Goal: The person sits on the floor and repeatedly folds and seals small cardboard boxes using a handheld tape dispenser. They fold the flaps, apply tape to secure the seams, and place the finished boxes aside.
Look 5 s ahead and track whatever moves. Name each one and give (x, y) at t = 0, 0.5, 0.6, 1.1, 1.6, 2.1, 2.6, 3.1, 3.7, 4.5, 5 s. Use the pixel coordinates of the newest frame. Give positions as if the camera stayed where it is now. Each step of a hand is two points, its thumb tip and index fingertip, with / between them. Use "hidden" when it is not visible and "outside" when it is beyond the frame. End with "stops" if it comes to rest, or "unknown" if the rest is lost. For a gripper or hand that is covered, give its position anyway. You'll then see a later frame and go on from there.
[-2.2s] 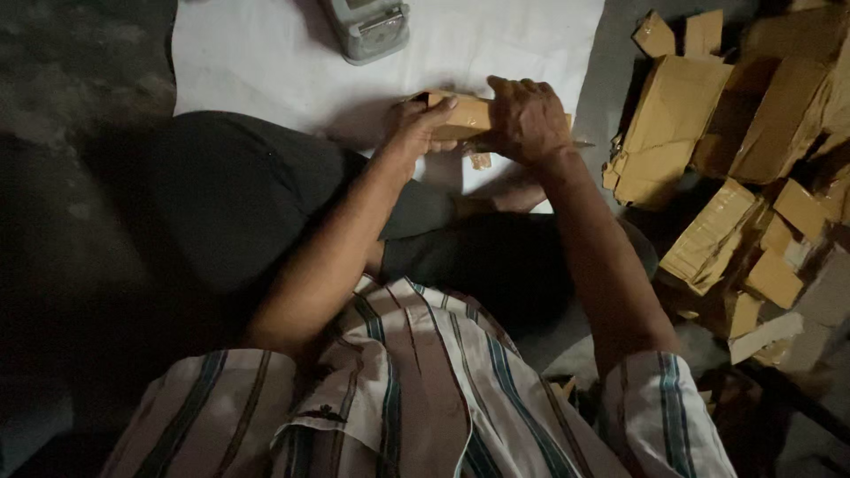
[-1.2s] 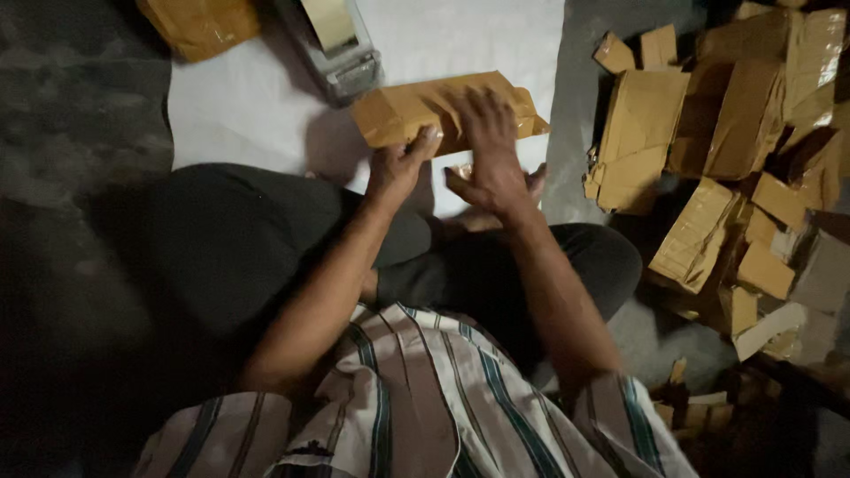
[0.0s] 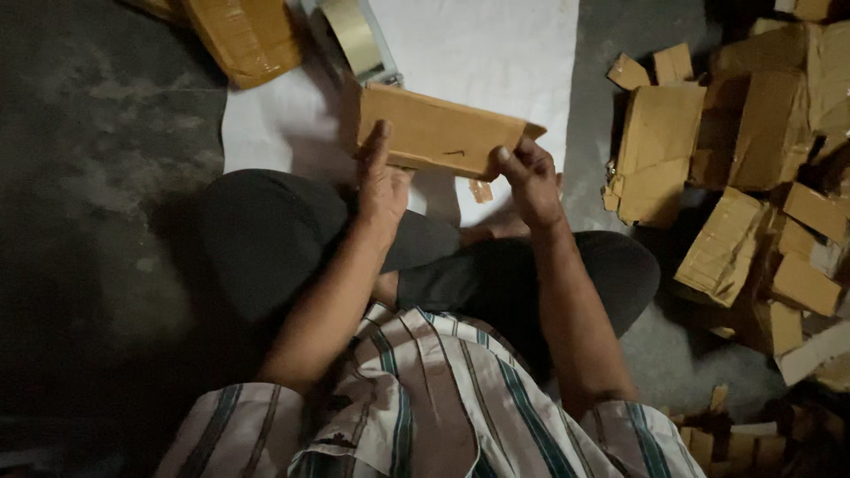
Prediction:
small brown cardboard box: (442, 133) (421, 126) (429, 134) (411, 147) (457, 209) (451, 222) (451, 223) (448, 222) (438, 202) stops
left hand: (382, 134)/(385, 114) (369, 123)/(370, 103) (360, 119)/(366, 102) (346, 122)/(363, 96) (394, 171)/(405, 137) (412, 155)/(415, 126) (420, 153)/(423, 136) (406, 152)/(406, 148) (417, 139)/(414, 128) (417, 148)/(427, 125) (414, 141)/(420, 124)
right hand: (502, 151)/(494, 154) (476, 180)/(478, 153) (469, 185)/(470, 166) (474, 241)/(462, 225) (471, 238)/(463, 215) (451, 226)/(448, 200) (447, 225)/(446, 198) (451, 259)/(445, 233) (432, 275)/(480, 184) (399, 219)/(454, 159) (398, 228)/(449, 147)

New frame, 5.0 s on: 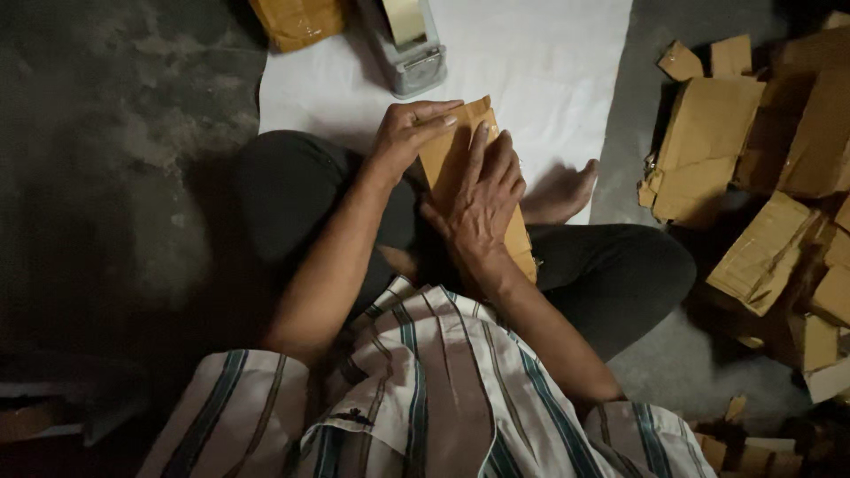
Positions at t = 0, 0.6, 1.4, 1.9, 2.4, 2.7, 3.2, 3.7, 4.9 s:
small brown cardboard box: (475, 186) (470, 191) (480, 185) (465, 196) (460, 191) (493, 169) (499, 140) (481, 128) (491, 123)
strip of clear tape: hidden hidden hidden hidden hidden hidden hidden outside (524, 55)
left hand: (451, 120)/(459, 104) (440, 123)/(455, 107) (460, 143)/(462, 114) (453, 123)/(454, 108) (463, 133)/(447, 111) (451, 111)/(438, 95) (475, 74)/(435, 48) (470, 70)/(406, 23) (490, 75)/(460, 1)
right hand: (424, 208)/(489, 128) (422, 211)/(490, 133) (431, 195)/(499, 132) (487, 139)/(502, 99) (478, 127)/(491, 102) (462, 31)/(466, 26) outside outside (544, 45)/outside

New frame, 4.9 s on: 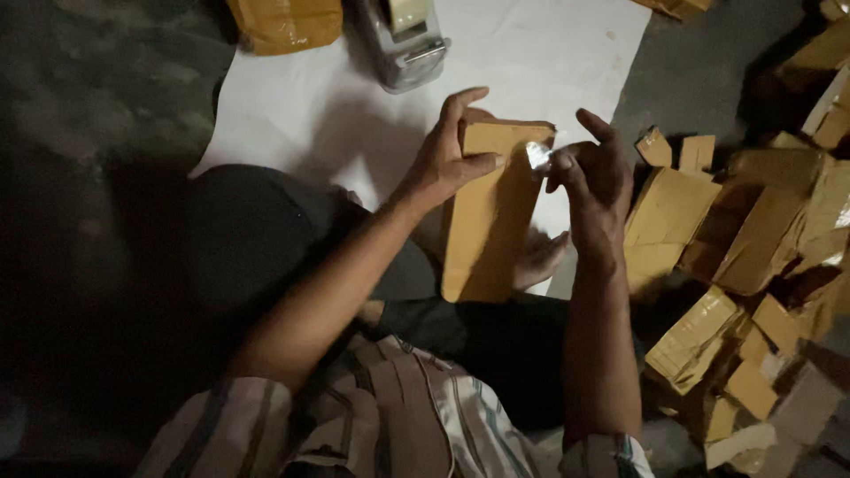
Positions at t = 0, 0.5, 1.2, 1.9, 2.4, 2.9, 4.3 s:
small brown cardboard box: (494, 206) (495, 220) (484, 233) (485, 228) (490, 230) (501, 225) (548, 187)
strip of clear tape: (538, 155) (559, 169) (518, 166) (518, 175) hidden hidden hidden
left hand: (501, 163)/(485, 91) (508, 186)/(525, 103) (505, 202)/(522, 112) (500, 193)/(508, 102) (498, 192)/(509, 96) (518, 143)/(525, 111) (481, 160)/(457, 168)
right hand: (559, 154)/(584, 117) (581, 159)/(619, 115) (533, 170)/(507, 119) (556, 123)/(584, 75) (531, 169)/(531, 146) (524, 167)/(549, 124) (592, 202)/(599, 191)

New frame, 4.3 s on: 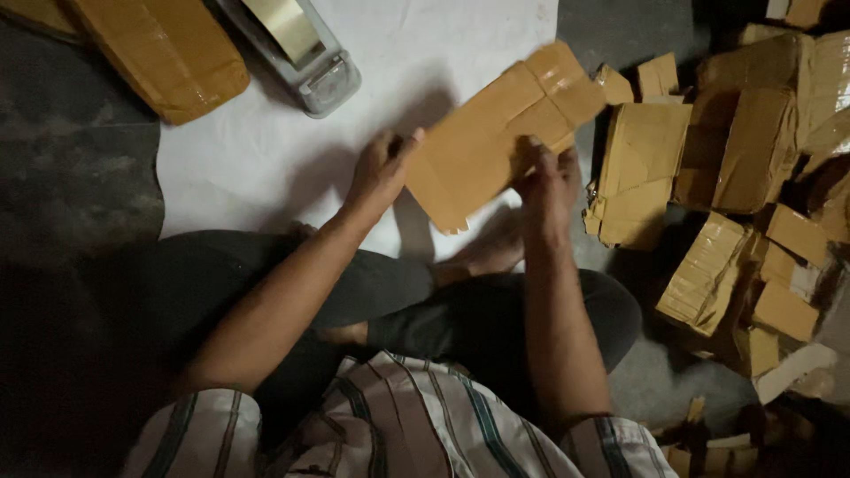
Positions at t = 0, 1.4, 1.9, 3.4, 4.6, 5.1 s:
small brown cardboard box: (494, 139) (476, 163) (441, 185) (440, 196) (436, 187) (439, 183)
left hand: (422, 134)/(405, 149) (443, 132)/(451, 113) (440, 141)/(433, 111) (441, 125)/(442, 122) (435, 127)/(424, 115) (425, 126)/(401, 106)
right hand: (538, 141)/(545, 127) (480, 135)/(534, 99) (480, 158)/(478, 141) (474, 141)/(469, 115) (459, 137)/(472, 103) (469, 106)/(492, 77)

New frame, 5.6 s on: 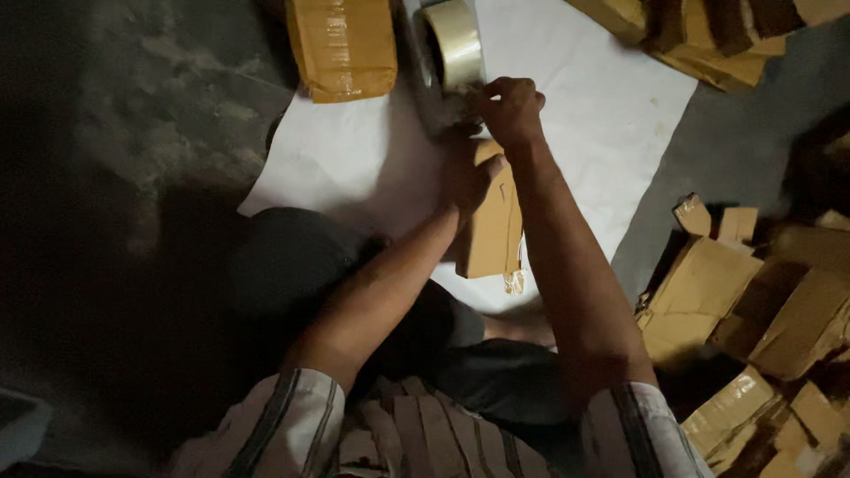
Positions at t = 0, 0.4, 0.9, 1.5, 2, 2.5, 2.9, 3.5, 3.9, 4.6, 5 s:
small brown cardboard box: (491, 212) (497, 201) (504, 232) (515, 265) (531, 232) (535, 241) (558, 234) (562, 237) (563, 238) (576, 237) (568, 237)
strip of clear tape: hidden (469, 101) (480, 141) (534, 179) (591, 220) (581, 213) (583, 209) (586, 208) hidden hidden hidden
left hand: (502, 160)/(494, 139) (506, 150)/(489, 118) (508, 178)/(490, 139) (512, 196)/(492, 165) (554, 216)/(546, 175) (554, 219)/(549, 179) (558, 234)/(562, 185) (562, 237)/(572, 178) (566, 242)/(592, 191) (567, 254)/(589, 215) (562, 251)/(583, 208)
right hand: (474, 97)/(484, 98) (480, 98)/(489, 114) (484, 141)/(497, 134) (500, 140)/(511, 132) (606, 213)/(613, 199) (598, 208)/(594, 212) (599, 212)/(638, 198) (597, 213)/(633, 203) (594, 209)/(625, 209) (613, 207)/(590, 223) (609, 215)/(583, 216)

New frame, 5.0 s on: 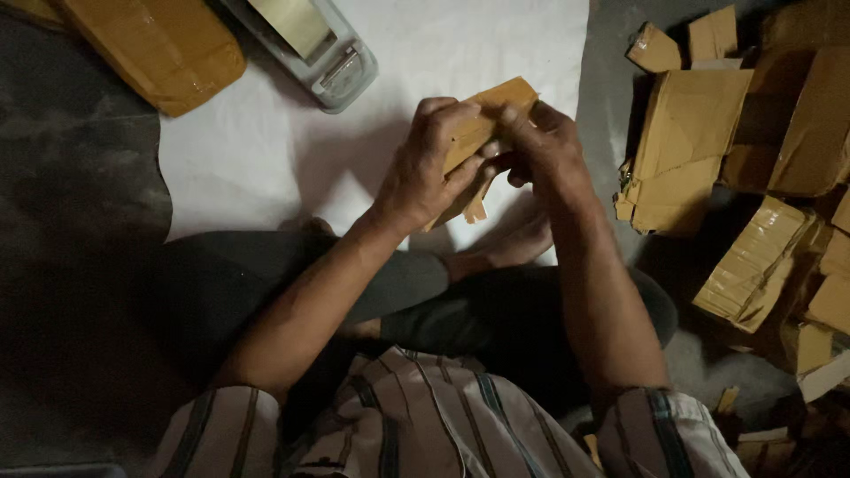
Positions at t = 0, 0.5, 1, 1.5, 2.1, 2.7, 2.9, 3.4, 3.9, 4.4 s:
small brown cardboard box: (478, 146) (470, 151) (452, 135) (455, 142) (449, 145) (454, 149) (458, 154) (460, 147) (448, 152) (463, 154)
left hand: (482, 162)/(473, 109) (465, 159)/(457, 100) (437, 135)/(409, 83) (454, 187)/(396, 93) (434, 186)/(399, 91) (436, 169)/(380, 104) (440, 197)/(428, 101) (440, 199)/(447, 101) (438, 180)/(437, 119) (434, 159)/(399, 91)
right hand: (507, 103)/(494, 112) (484, 146)/(521, 110) (472, 136)/(520, 89) (542, 105)/(540, 113) (462, 184)/(505, 85) (477, 150)/(531, 95) (470, 198)/(492, 101) (477, 181)/(486, 104) (500, 152)/(499, 119) (558, 87)/(535, 137)

